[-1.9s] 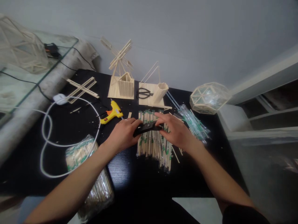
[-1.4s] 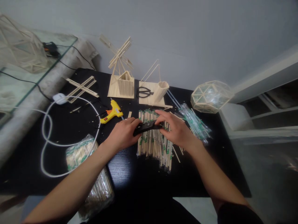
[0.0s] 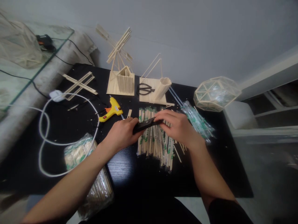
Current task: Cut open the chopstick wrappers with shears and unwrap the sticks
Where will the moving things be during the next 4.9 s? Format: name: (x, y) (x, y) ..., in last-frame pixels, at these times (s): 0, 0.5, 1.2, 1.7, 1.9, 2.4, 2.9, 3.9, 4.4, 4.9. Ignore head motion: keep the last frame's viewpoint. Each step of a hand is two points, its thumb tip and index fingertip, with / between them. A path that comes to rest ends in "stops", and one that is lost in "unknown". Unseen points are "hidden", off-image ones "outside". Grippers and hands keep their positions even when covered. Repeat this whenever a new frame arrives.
black shears: (146, 124) (146, 125) (147, 125) (147, 124) (147, 124) (147, 123) (148, 122) (148, 121) (147, 119) (142, 108)
left hand: (143, 129)/(136, 130) (143, 129)/(135, 129) (147, 128)/(134, 133) (147, 128)/(133, 133) (147, 128)/(133, 132) (139, 128)/(135, 125) (141, 127)/(135, 126) (138, 127)/(135, 127) (133, 125)/(138, 113) (142, 121)/(137, 124)
right hand: (162, 121)/(155, 122) (162, 121)/(154, 121) (162, 121)/(154, 123) (161, 121)/(154, 123) (161, 120)/(155, 122) (163, 118)/(157, 120) (165, 117)/(161, 118) (167, 118)/(160, 119) (165, 115)/(160, 118) (151, 123)/(154, 118)

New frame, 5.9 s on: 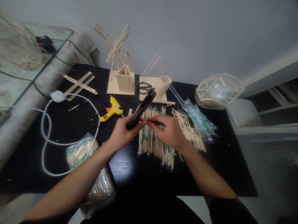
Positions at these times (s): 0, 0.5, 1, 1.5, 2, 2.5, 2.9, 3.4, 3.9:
black shears: (142, 108) (142, 108) (143, 110) (143, 110) (142, 110) (143, 112) (141, 111) (144, 112) (149, 118)

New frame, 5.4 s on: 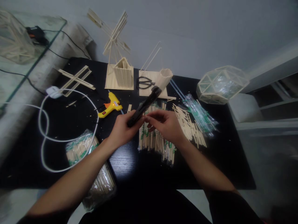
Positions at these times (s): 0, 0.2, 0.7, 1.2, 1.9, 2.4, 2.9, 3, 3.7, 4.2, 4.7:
black shears: (144, 106) (144, 106) (141, 106) (146, 111) (140, 103) (138, 101) (111, 89) (111, 90) (142, 105) (144, 107) (144, 108)
short wooden stick piece: (145, 116) (145, 115) (144, 115) (144, 116) (144, 116) (178, 117) hidden hidden hidden hidden hidden
short wooden stick piece: hidden hidden hidden hidden hidden (131, 130) (131, 130) (131, 129) (153, 104) (157, 101) (157, 101)
left hand: (145, 120)/(143, 121) (145, 120)/(142, 121) (143, 119)/(142, 119) (143, 120)/(142, 119) (144, 118)/(143, 117) (139, 113)/(138, 117) (127, 100)/(125, 108) (127, 99)/(123, 109) (136, 113)/(136, 106) (136, 116)/(136, 107) (137, 117)/(137, 112)
right hand: (143, 119)/(146, 119) (143, 119)/(146, 119) (143, 119)/(145, 118) (145, 116)/(145, 118) (144, 118)/(145, 117) (176, 118)/(175, 117) (138, 125)/(138, 123) (132, 126)/(131, 123) (155, 104)/(154, 104) (156, 104)/(155, 106) (156, 105)/(156, 107)

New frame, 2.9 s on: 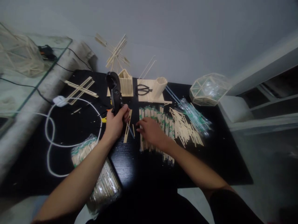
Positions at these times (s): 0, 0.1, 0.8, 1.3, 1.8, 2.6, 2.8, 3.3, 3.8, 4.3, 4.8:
black shears: (115, 96) (116, 97) (142, 109) (144, 111) (144, 112) (148, 118) (148, 118) (148, 119) (147, 117) (146, 117) (146, 119)
short wooden stick piece: (134, 130) (134, 130) (153, 106) (156, 103) (156, 103) hidden hidden hidden (159, 112) (158, 113) hidden
left hand: (130, 105)/(128, 112) (130, 104)/(126, 113) (137, 117)/(137, 110) (137, 119)/(137, 112) (138, 120)/(138, 116) (145, 121)/(136, 128) (146, 120)/(135, 129) (147, 121)/(134, 129) (145, 120)/(132, 127) stops
right hand: (139, 128)/(139, 127) (133, 130)/(133, 127) (154, 108)/(153, 107) (155, 108)/(154, 109) (155, 108)/(155, 110) (157, 117)/(152, 112) (157, 118)/(153, 113) (157, 117)/(154, 113) (160, 117)/(155, 109) (159, 120)/(156, 111) (160, 115)/(154, 117)

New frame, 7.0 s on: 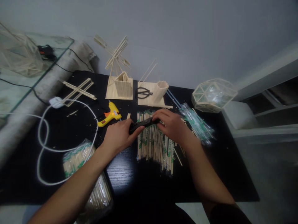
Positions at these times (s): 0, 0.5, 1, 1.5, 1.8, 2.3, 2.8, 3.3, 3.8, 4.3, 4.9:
black shears: (144, 124) (144, 122) (139, 113) (140, 113) (140, 113) (141, 116) (142, 117) (144, 122) stops
short wooden stick piece: hidden (156, 119) (163, 116) (163, 120) (161, 115) (155, 113) (152, 114) (152, 118) stops
left hand: (143, 127)/(130, 130) (143, 127)/(132, 121) (135, 118)/(130, 120) (135, 118)/(131, 124) (135, 118)/(131, 124) (138, 121)/(133, 118) (140, 122)/(134, 121) (142, 125)/(130, 132) (142, 126)/(133, 129) stops
right hand: (159, 121)/(153, 122) (160, 119)/(153, 119) (164, 124)/(162, 119) (166, 124)/(163, 123) (163, 118)/(162, 119) (154, 115)/(155, 114) (151, 118)/(151, 117) (153, 122)/(152, 110) (155, 121)/(151, 117) stops

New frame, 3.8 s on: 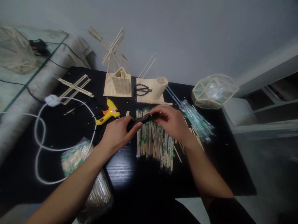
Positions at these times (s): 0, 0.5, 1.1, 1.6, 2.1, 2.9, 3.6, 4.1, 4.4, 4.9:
black shears: (142, 119) (142, 119) (142, 119) (142, 120) (143, 121) (144, 123) (141, 114) (135, 108) (136, 109) (137, 110)
left hand: (142, 123)/(132, 127) (141, 123)/(132, 127) (140, 123)/(130, 127) (140, 123)/(129, 130) (142, 124)/(129, 130) (144, 125)/(129, 132) (136, 117)/(124, 130) (130, 112)/(122, 128) (131, 113)/(123, 128) (133, 114)/(125, 128)
right hand: (155, 118)/(150, 115) (155, 117)/(150, 115) (156, 117)/(149, 115) (155, 117)/(149, 114) (155, 119)/(148, 116) (157, 120)/(151, 117) (163, 124)/(158, 120) (144, 121)/(141, 118) (143, 121)/(141, 120) (141, 122)/(140, 123)

